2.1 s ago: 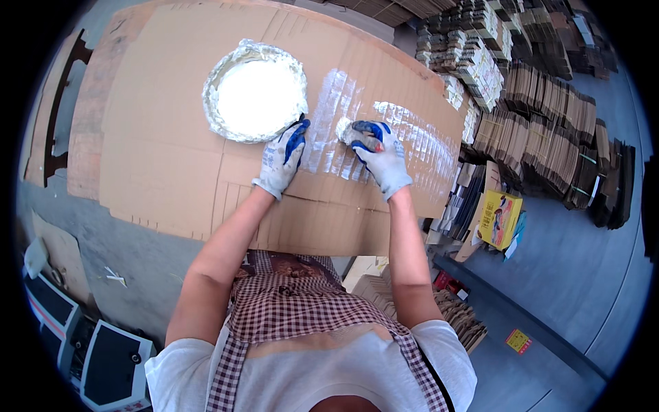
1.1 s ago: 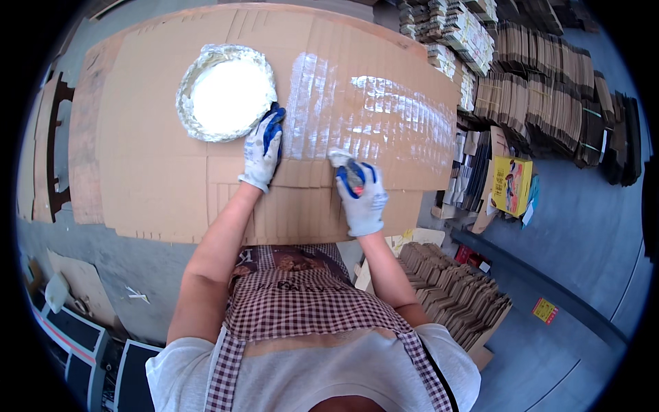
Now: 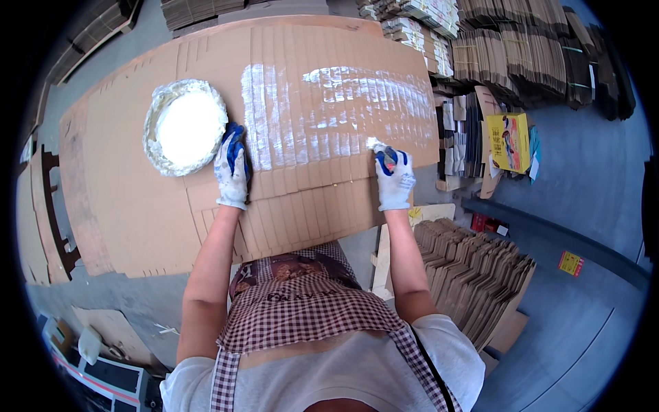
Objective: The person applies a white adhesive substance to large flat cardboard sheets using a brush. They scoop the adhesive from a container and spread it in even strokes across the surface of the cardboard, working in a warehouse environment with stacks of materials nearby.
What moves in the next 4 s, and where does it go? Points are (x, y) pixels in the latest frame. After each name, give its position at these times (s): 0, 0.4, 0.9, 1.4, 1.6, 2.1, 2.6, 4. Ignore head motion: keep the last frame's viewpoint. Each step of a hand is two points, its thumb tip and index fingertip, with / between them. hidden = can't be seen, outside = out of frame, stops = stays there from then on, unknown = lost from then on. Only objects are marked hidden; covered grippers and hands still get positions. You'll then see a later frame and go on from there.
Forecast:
glue brush with red-tipped handle: (382, 154) (370, 156) (323, 158) (324, 125) (316, 128) (303, 113) (320, 86) (327, 71)
right hand: (374, 162)/(388, 152) (362, 165)/(375, 150) (327, 166)/(336, 145) (319, 140)/(328, 120) (313, 138)/(321, 116) (306, 122)/(316, 104) (319, 86)/(325, 81) (323, 75)/(331, 62)

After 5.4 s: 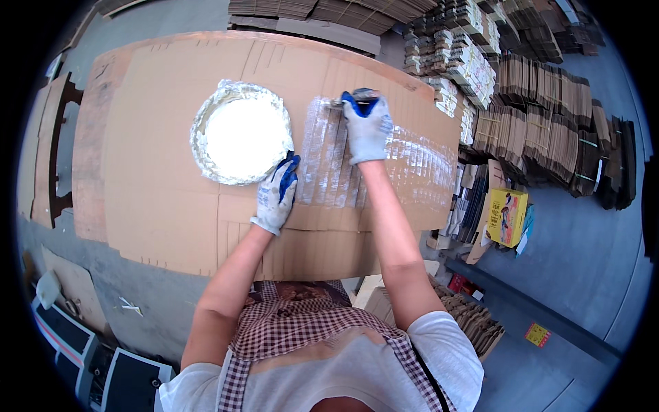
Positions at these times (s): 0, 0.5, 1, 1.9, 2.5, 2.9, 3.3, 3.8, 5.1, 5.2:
glue brush with red-tipped handle: (353, 101) (358, 100) (336, 89) (366, 135) (359, 159) (374, 161) (386, 140) (412, 135) (394, 136) (398, 138)
right hand: (346, 101)/(361, 99) (347, 98)/(366, 94) (329, 89)/(348, 85) (362, 139)/(375, 129) (353, 168)/(361, 154) (368, 176)/(370, 158) (376, 154)/(378, 136) (402, 136)/(411, 133) (387, 139)/(396, 127) (388, 144)/(395, 131)

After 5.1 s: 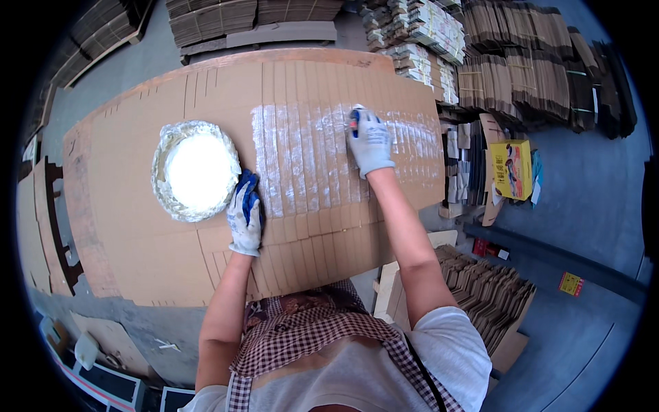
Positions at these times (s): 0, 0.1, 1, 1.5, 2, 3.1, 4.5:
glue brush with red-tipped handle: (355, 121) (359, 122) (401, 119) (407, 111) (398, 147) (373, 181) (354, 223)
right hand: (348, 126)/(354, 111) (351, 131)/(354, 115) (399, 119)/(408, 116) (401, 107)/(413, 107) (383, 149)/(400, 141) (367, 195)/(367, 179) (358, 244)/(350, 228)

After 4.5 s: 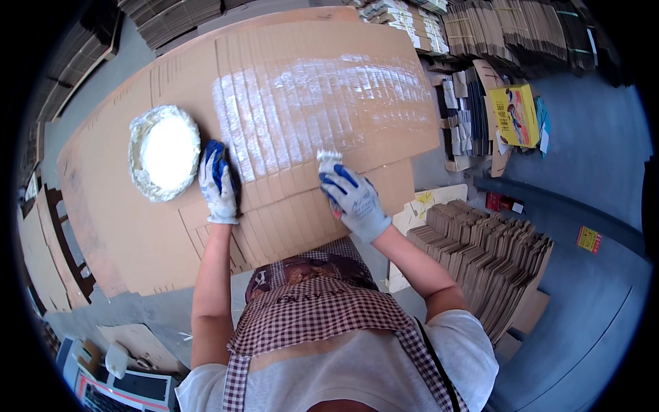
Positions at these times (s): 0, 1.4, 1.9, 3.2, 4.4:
glue brush with red-tipped handle: (332, 177) (386, 142) (394, 120) (347, 123) (367, 76)
left hand: (224, 165)/(221, 148) (360, 193)/(364, 178) (362, 192)/(367, 173) (361, 197)/(364, 181) (366, 195)/(368, 178)
right hand: (340, 199)/(327, 182) (387, 160)/(382, 149) (389, 140)/(386, 124) (356, 143)/(347, 128) (365, 87)/(362, 72)

